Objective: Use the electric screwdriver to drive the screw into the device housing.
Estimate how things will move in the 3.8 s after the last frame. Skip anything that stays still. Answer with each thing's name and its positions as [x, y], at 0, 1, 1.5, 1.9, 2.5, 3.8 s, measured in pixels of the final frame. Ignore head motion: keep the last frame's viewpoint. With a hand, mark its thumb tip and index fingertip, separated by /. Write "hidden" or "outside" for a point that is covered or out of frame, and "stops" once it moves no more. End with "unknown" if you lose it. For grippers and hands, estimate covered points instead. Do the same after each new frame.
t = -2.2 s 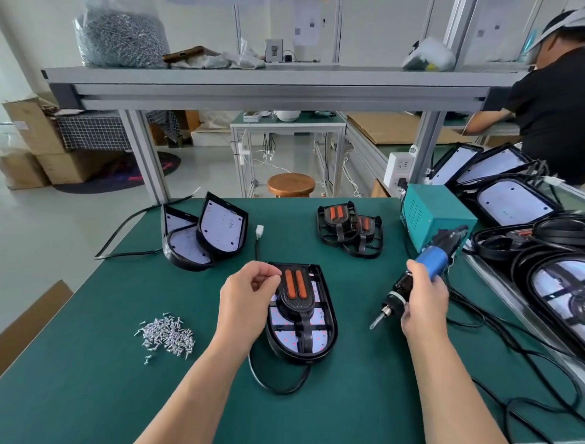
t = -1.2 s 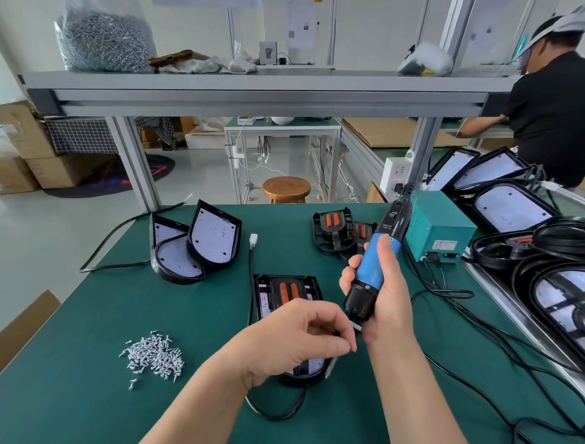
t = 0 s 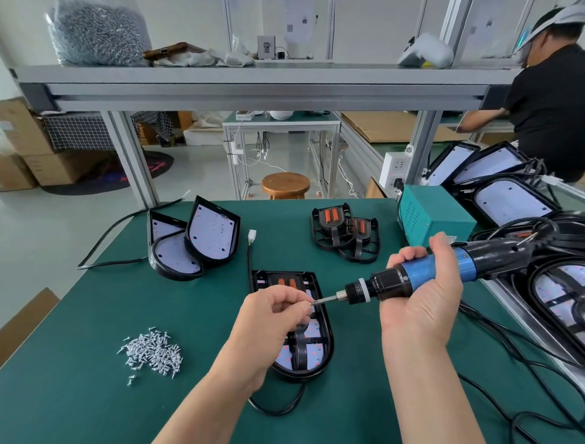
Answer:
blue and black electric screwdriver: [424, 273] [416, 270] [389, 211] [350, 205] [344, 205] [381, 203]
small silver screw: [312, 303] [308, 302] [319, 274] [306, 281] [306, 283] hidden
left hand: [304, 307]/[312, 305] [309, 309]/[317, 291] [288, 291]/[257, 289] [288, 300]/[267, 291] [288, 301]/[269, 291] [289, 302]/[273, 292]
right hand: [429, 232]/[429, 243] [414, 236]/[418, 240] [373, 185]/[385, 189] [333, 186]/[342, 189] [323, 192]/[332, 193] [363, 179]/[372, 175]

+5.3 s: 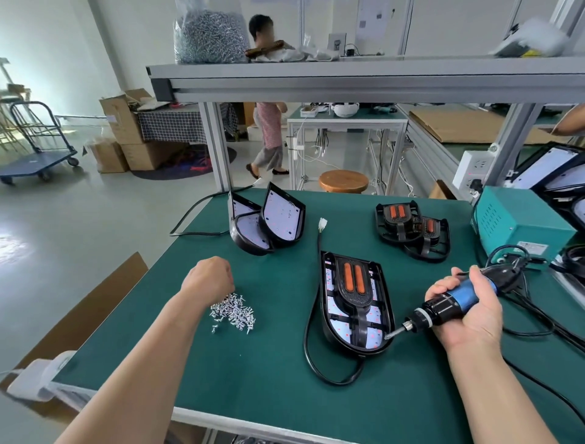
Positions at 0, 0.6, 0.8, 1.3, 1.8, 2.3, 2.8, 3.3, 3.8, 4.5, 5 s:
blue and black electric screwdriver: [462, 298] [460, 300] [463, 298] [478, 285] [488, 285] [481, 294] [501, 274] [468, 244] [452, 247] [442, 247] [500, 241]
small silver screw: hidden hidden hidden [378, 293] [383, 293] [384, 294] [383, 295] [392, 313] [388, 317] hidden hidden
left hand: [226, 286]/[229, 285] [273, 268]/[277, 271] [330, 280]/[329, 281] [371, 297]/[373, 290] [378, 300]/[379, 293] [375, 299]/[386, 296] [340, 272]/[319, 254] [362, 287]/[336, 279] [361, 286]/[338, 274] [359, 284]/[343, 276] [357, 287]/[346, 279]
right hand: [466, 264]/[455, 272] [467, 265]/[456, 274] [470, 264]/[460, 274] [486, 247]/[483, 260] [496, 244]/[492, 260] [483, 257]/[481, 270] [500, 239]/[502, 248] [445, 222]/[457, 223] [427, 227]/[437, 228] [414, 237]/[427, 236] [478, 213]/[484, 210]

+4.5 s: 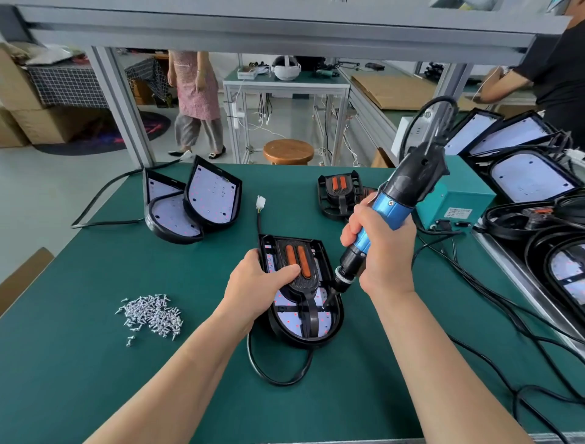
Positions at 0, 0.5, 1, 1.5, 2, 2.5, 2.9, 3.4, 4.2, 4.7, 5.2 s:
blue and black electric screwdriver: [381, 222] [436, 212] [409, 272] [410, 271] [405, 273] [411, 256] [413, 254] [408, 253] [355, 214] [334, 213] [337, 215]
small silver screw: hidden hidden hidden hidden hidden [298, 314] [298, 313] [295, 309] [284, 303] [279, 306] hidden
left hand: [299, 267]/[283, 258] [298, 269]/[287, 260] [231, 266]/[231, 273] [178, 329]/[168, 329] [189, 325]/[187, 327] [298, 323]/[298, 299] [298, 320]/[300, 296] [295, 314]/[303, 289] [291, 257]/[263, 271] [291, 263]/[262, 272] [291, 262]/[262, 275]
right hand: [353, 212]/[366, 211] [416, 184]/[422, 180] [410, 238]/[405, 244] [410, 239]/[403, 243] [406, 241]/[401, 247] [403, 216]/[408, 224] [403, 215]/[411, 225] [398, 218]/[405, 225] [329, 193]/[340, 193] [303, 200]/[316, 194] [304, 208]/[314, 192]

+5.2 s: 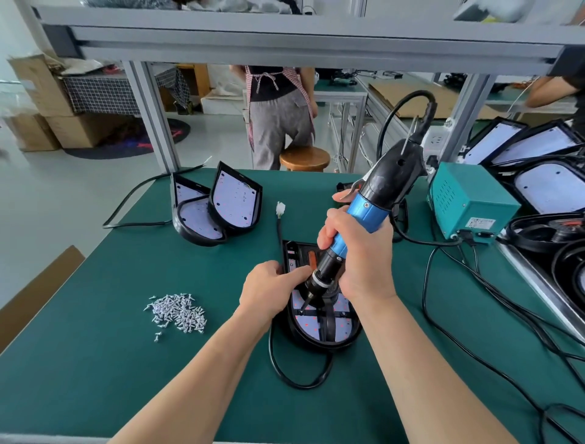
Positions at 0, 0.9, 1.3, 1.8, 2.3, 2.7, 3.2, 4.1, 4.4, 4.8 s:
blue and black electric screwdriver: [360, 222] [412, 275] [412, 278] [410, 279] [412, 279] [432, 257] [436, 249] [422, 246] [417, 245] [408, 204]
small silver screw: hidden hidden hidden hidden hidden [330, 279] [324, 279] [323, 260] [323, 262] [311, 245]
left hand: [312, 266]/[281, 278] [305, 251]/[288, 277] [200, 297]/[196, 309] [167, 328]/[152, 334] [261, 298]/[266, 291] [319, 279]/[325, 275] [323, 285]/[324, 278] [315, 265]/[324, 260] [316, 270]/[326, 258] [306, 258]/[272, 246]
right hand: [328, 214]/[338, 199] [413, 242]/[409, 249] [412, 244]/[407, 250] [410, 244]/[406, 252] [412, 244]/[407, 251] [430, 220]/[429, 233] [430, 212]/[432, 222] [419, 213]/[420, 226] [411, 213]/[414, 226] [401, 175]/[410, 182]

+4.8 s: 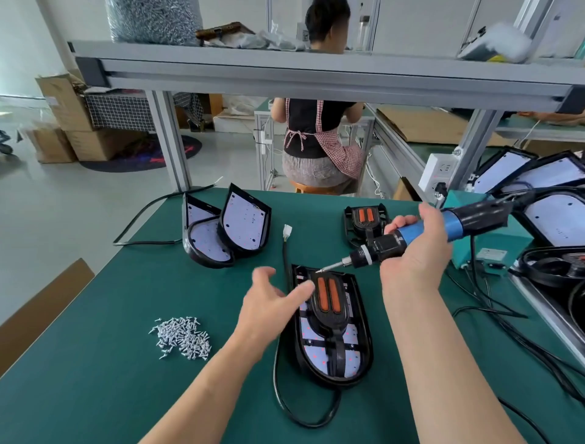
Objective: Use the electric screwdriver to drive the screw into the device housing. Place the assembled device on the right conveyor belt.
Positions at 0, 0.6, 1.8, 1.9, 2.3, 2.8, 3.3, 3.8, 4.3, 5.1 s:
blue and black electric screwdriver: [417, 234] [360, 202] [347, 208] [364, 195] [431, 258] [419, 290] [420, 297] stops
black corded housing with orange-striped panel: [331, 322] [329, 317] [328, 320] [329, 317] [329, 317] [333, 324] [325, 323] [336, 317] [349, 308] outside
small silver screw: [318, 271] [300, 275] [299, 278] hidden hidden hidden hidden hidden hidden hidden
left hand: [314, 285]/[280, 270] [322, 293]/[306, 275] [322, 293]/[303, 279] [323, 292]/[303, 276] [326, 291]/[306, 273] [325, 298]/[311, 286] [312, 289]/[296, 274] [302, 260]/[328, 281] [303, 280]/[306, 297] [312, 286]/[320, 288]
right hand: [410, 205]/[419, 211] [341, 182]/[353, 187] [321, 195]/[336, 193] [340, 176]/[356, 174] [410, 241]/[416, 248] [399, 290]/[427, 276] [332, 298]/[334, 285] [338, 300]/[330, 283] [352, 296]/[353, 271] outside

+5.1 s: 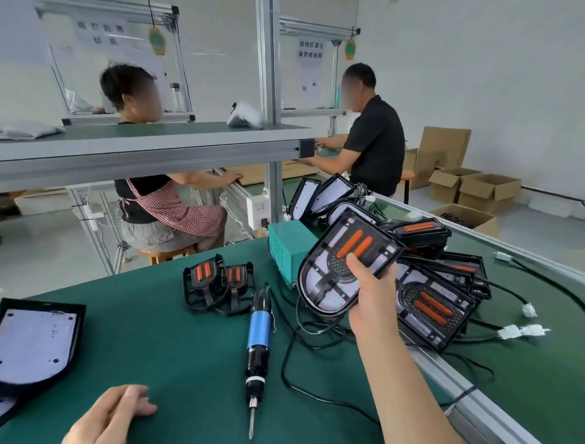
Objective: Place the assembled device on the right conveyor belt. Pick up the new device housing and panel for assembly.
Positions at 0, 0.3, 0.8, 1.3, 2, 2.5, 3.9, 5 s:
black corded housing with orange-striped panel: [347, 261] [360, 277] [373, 273] [393, 266] [392, 265] [351, 284] stops
black panel with two orange stripes: [205, 279] [205, 279] [205, 279] [205, 279] [205, 279] [205, 279] [198, 305] [181, 310]
black panel with two orange stripes: [238, 286] [238, 286] [238, 286] [238, 286] [238, 286] [238, 286] [230, 318] [222, 320]
left hand: [137, 389]/[151, 384] [141, 386]/[153, 387] [137, 387]/[150, 387] [139, 386]/[150, 385] [147, 383]/[157, 389] [151, 379]/[159, 390] [130, 387]/[132, 387] [52, 353]/[15, 368]
right hand: [345, 255]/[368, 244] [358, 269]/[387, 269] [370, 267]/[396, 261] [392, 257]/[423, 257] [389, 266]/[432, 273] [235, 295]/[232, 277] [192, 371]/[186, 328] [183, 371]/[174, 356]

